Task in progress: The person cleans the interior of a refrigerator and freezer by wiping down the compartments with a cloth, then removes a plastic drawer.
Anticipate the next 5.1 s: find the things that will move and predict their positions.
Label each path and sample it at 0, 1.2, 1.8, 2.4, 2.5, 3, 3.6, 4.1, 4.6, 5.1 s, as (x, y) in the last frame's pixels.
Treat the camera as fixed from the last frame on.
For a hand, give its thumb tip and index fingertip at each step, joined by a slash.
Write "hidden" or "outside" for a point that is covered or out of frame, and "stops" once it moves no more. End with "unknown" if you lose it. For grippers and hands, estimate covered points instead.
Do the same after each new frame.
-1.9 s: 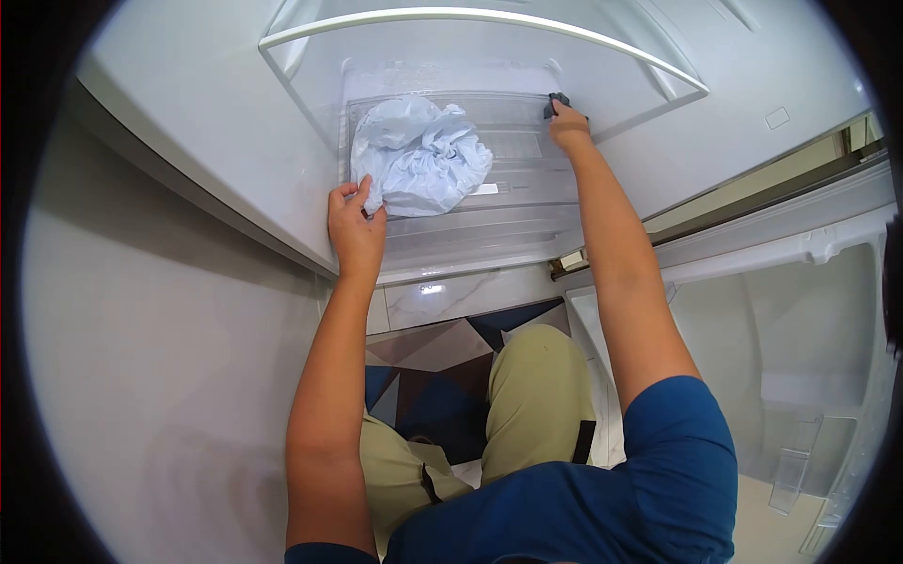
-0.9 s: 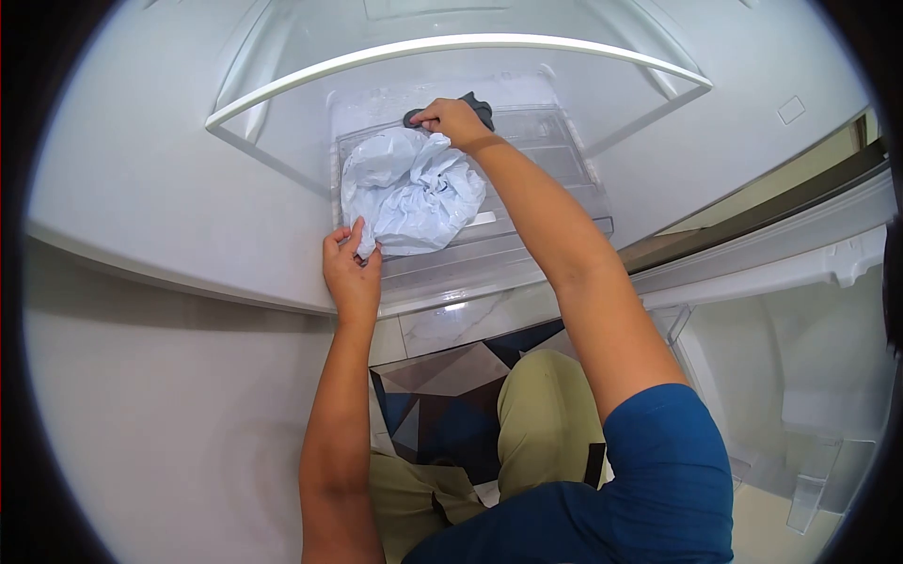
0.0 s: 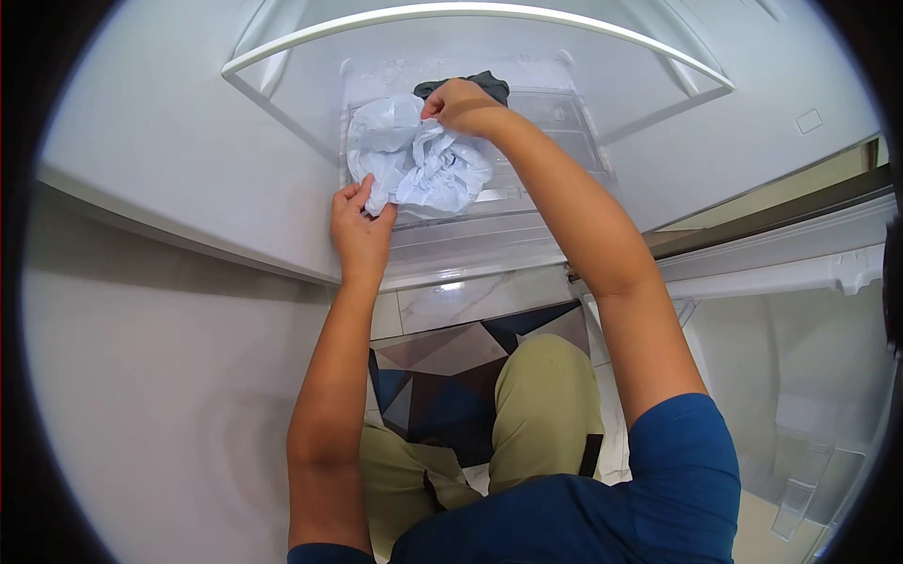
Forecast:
dark gray cloth: (477, 87) (358, 95) (339, 140) (339, 116) (347, 87) (420, 78) (376, 120) (418, 100) (454, 87) (484, 77)
crumpled white plastic bag: (419, 158) (395, 162) (379, 169) (385, 162) (400, 162) (407, 166) (407, 175) (408, 180) (405, 176) (419, 161)
right hand: (441, 117)/(429, 118) (360, 93)/(357, 86) (352, 142)/(357, 124) (352, 107)/(357, 99) (351, 74)/(354, 73) (428, 42)/(402, 52) (347, 104)/(354, 110) (347, 87)/(367, 116) (350, 93)/(366, 115) (477, 53)/(474, 61)

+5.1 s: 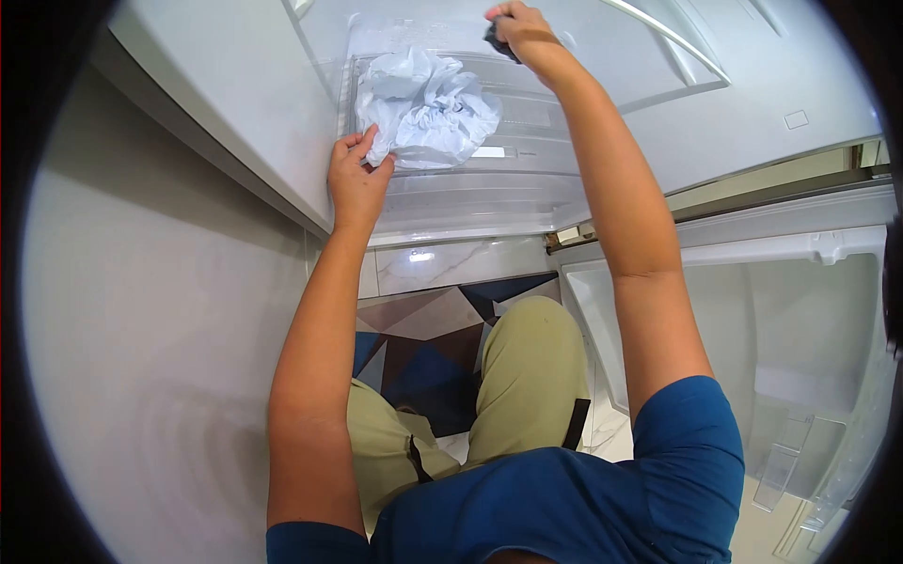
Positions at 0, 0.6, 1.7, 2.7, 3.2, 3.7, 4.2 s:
dark gray cloth: (499, 39) (493, 86) (570, 84) (510, 49) (464, 49) (372, 53) (358, 61)
crumpled white plastic bag: (425, 110) (430, 110) hidden (429, 108) (427, 107) (409, 105) (393, 107)
right hand: (494, 18)/(490, 25) (499, 92)/(494, 81) (580, 65)/(594, 62) (522, 49)/(510, 44) (461, 46)/(455, 41) (386, 41)/(368, 38) (360, 66)/(358, 58)

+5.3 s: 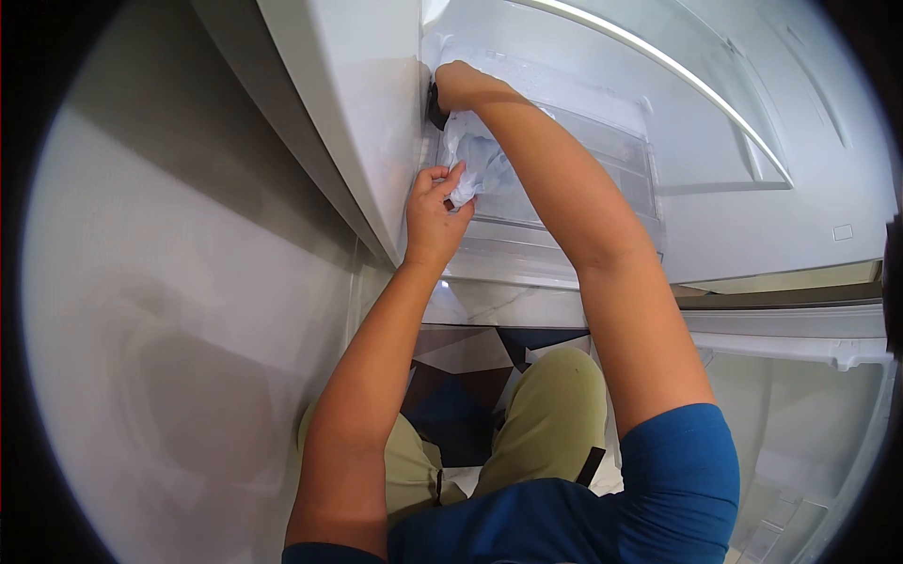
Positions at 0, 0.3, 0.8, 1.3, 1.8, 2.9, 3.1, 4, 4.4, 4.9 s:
dark gray cloth: (436, 106) (432, 104) (439, 99) (529, 72) (528, 75) (520, 49) (510, 64) (628, 140) (620, 153) (610, 154)
crumpled white plastic bag: (478, 155) (477, 155) (476, 156) (502, 157) (508, 161) (510, 162) (506, 165) (517, 159) stops
right hand: (444, 109)/(447, 96) (442, 121)/(446, 105) (440, 106)/(444, 93) (545, 35)/(522, 46) (491, 77)/(499, 77) (483, 40)/(511, 84) (481, 52)/(503, 96) (633, 99)/(639, 100) (583, 156)/(581, 148) (614, 162)/(606, 148)

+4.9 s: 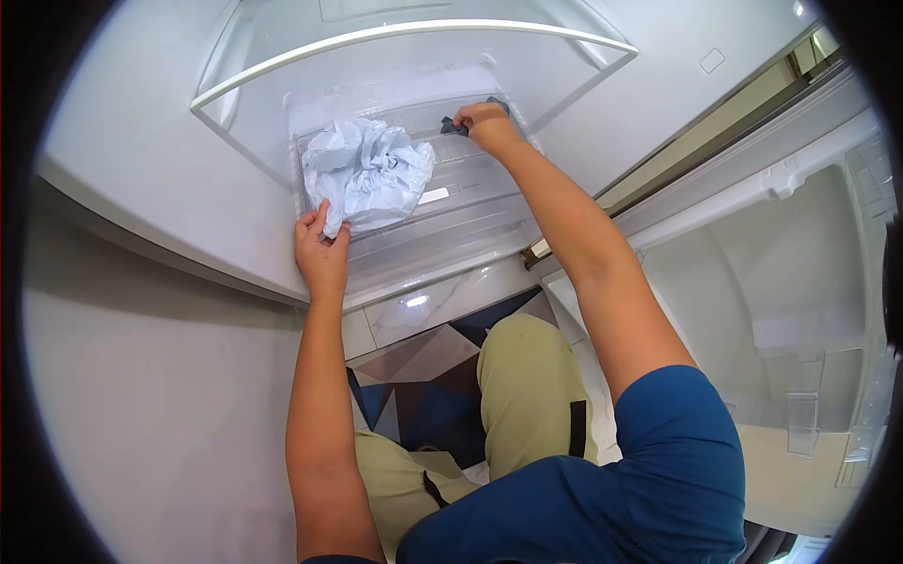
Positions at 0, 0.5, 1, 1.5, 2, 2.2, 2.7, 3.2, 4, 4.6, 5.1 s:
dark gray cloth: (460, 123) (442, 120) (455, 122) (488, 117) (487, 95) (500, 103) (505, 123) (426, 121) (471, 122) (422, 99) (331, 104)
right hand: (467, 128)/(454, 119) (430, 139)/(415, 135) (441, 140)/(434, 134) (496, 119)/(493, 117) (486, 101)/(494, 101) (495, 102)/(501, 101) (511, 126)/(509, 124) (436, 120)/(424, 116) (477, 117)/(479, 108) (413, 83)/(412, 89) (307, 113)/(303, 110)

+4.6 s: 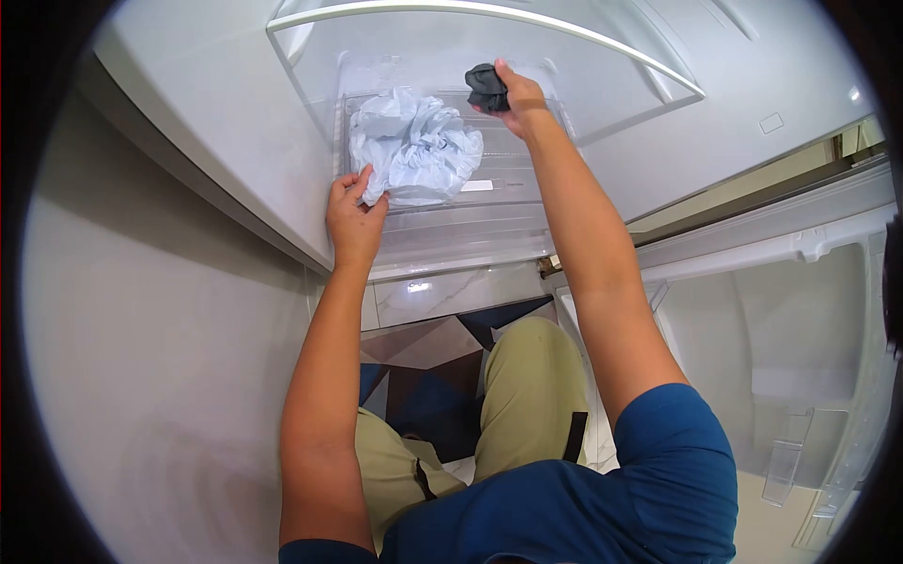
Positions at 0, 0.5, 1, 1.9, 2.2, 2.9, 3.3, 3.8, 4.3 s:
dark gray cloth: (487, 87) (404, 68) (396, 62) (395, 81) (394, 87) (518, 130) (468, 120) (479, 112) (553, 122)
right hand: (483, 70)/(479, 75) (378, 71)/(372, 68) (364, 68)/(365, 76) (358, 66)/(376, 95) (393, 85)/(388, 70) (526, 136)/(522, 121) (464, 120)/(461, 114) (478, 130)/(478, 117) (557, 132)/(549, 123)

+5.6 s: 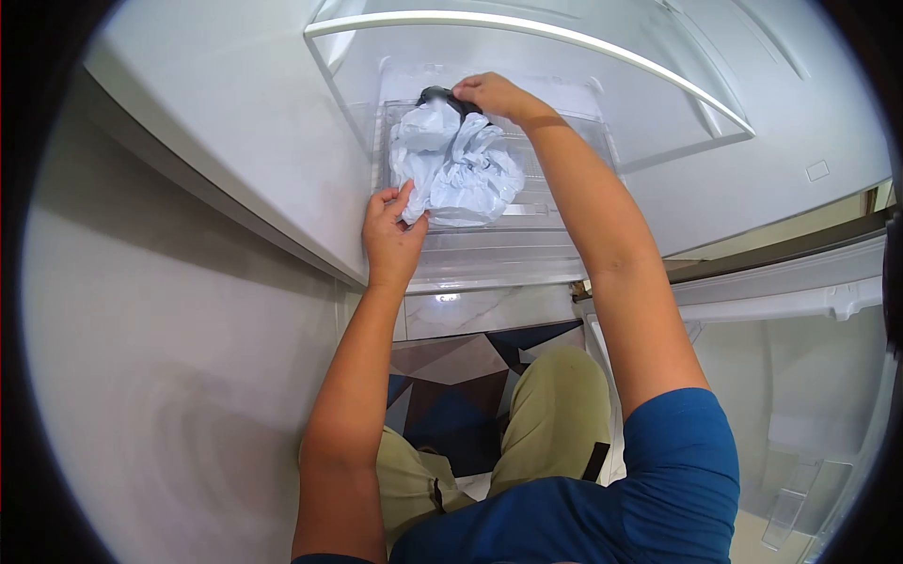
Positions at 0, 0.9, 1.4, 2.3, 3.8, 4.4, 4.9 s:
dark gray cloth: (447, 100) (386, 112) (386, 127) (379, 165) (485, 75) (445, 92) (432, 96)
crumpled white plastic bag: (453, 166) (420, 170) (414, 175) (429, 170) (456, 171) (454, 176) (452, 178)
right hand: (451, 96)/(450, 93) (384, 114)/(391, 107) (385, 131)/(391, 118) (388, 181)/(385, 152) (485, 44)/(467, 44) (417, 71)/(430, 97) (408, 70)/(432, 105)

